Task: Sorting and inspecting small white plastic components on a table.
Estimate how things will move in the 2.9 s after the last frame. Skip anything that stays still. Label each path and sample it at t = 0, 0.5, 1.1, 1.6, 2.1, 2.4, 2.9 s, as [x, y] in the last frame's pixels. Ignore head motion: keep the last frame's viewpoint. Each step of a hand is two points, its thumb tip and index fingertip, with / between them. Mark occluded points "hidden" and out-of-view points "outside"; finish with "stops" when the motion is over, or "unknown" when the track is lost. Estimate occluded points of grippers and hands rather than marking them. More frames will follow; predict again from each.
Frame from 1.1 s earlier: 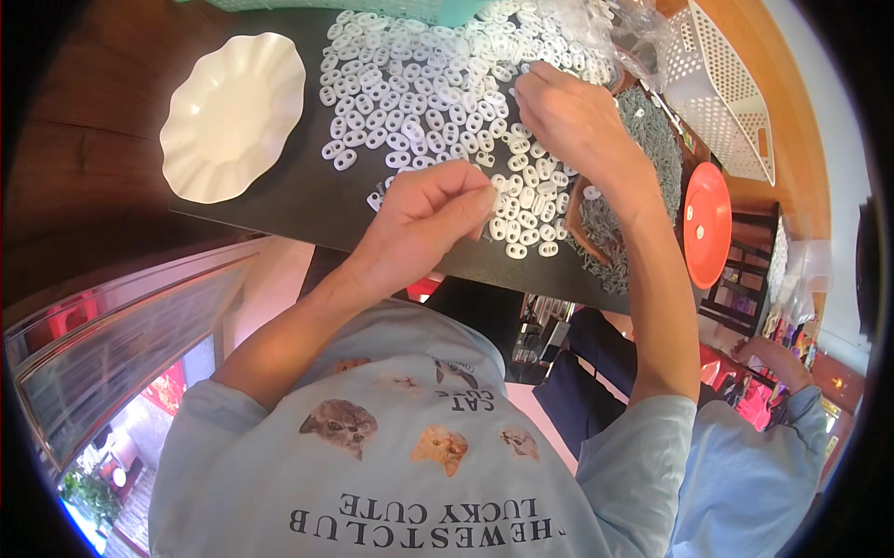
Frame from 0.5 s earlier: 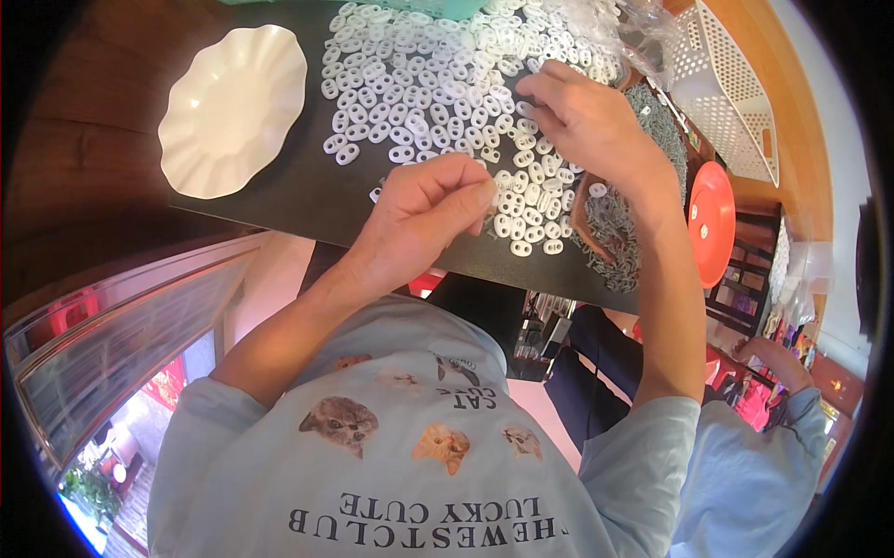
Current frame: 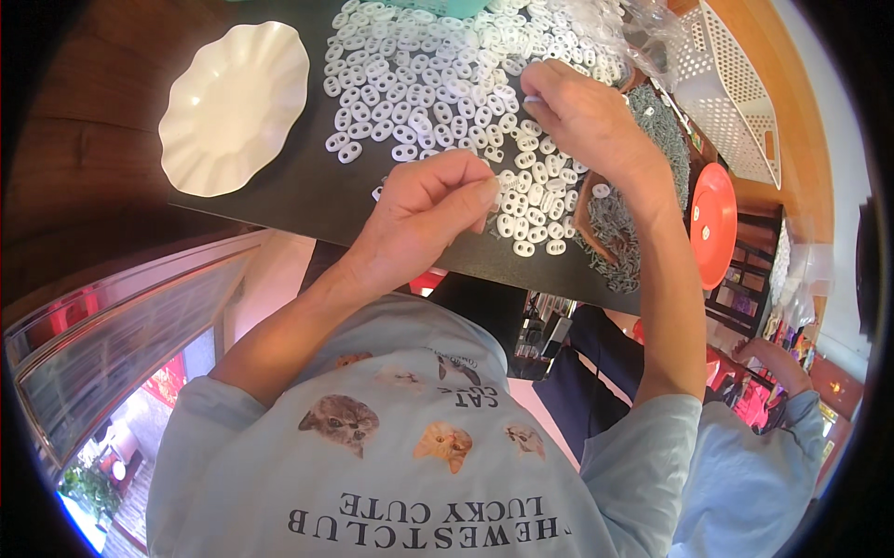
white plastic cord-lock shell: [532, 102] [515, 184] [563, 227] [548, 223] [541, 214] [535, 212] [526, 217]
white plastic cord-lock insert: hidden [497, 176] [513, 197] [524, 213] [524, 207] hidden hidden
left hand: [489, 187]/[491, 207] [467, 158]/[492, 180] [514, 228]/[515, 243] [517, 224]/[519, 238] [518, 217]/[517, 235] [522, 213]/[519, 234] [515, 203]/[521, 219]
right hand: [537, 104]/[539, 91] [517, 205]/[503, 154] [570, 207]/[554, 227] [552, 213]/[546, 226] [546, 204]/[542, 218] [535, 203]/[532, 216] [513, 236]/[528, 202]

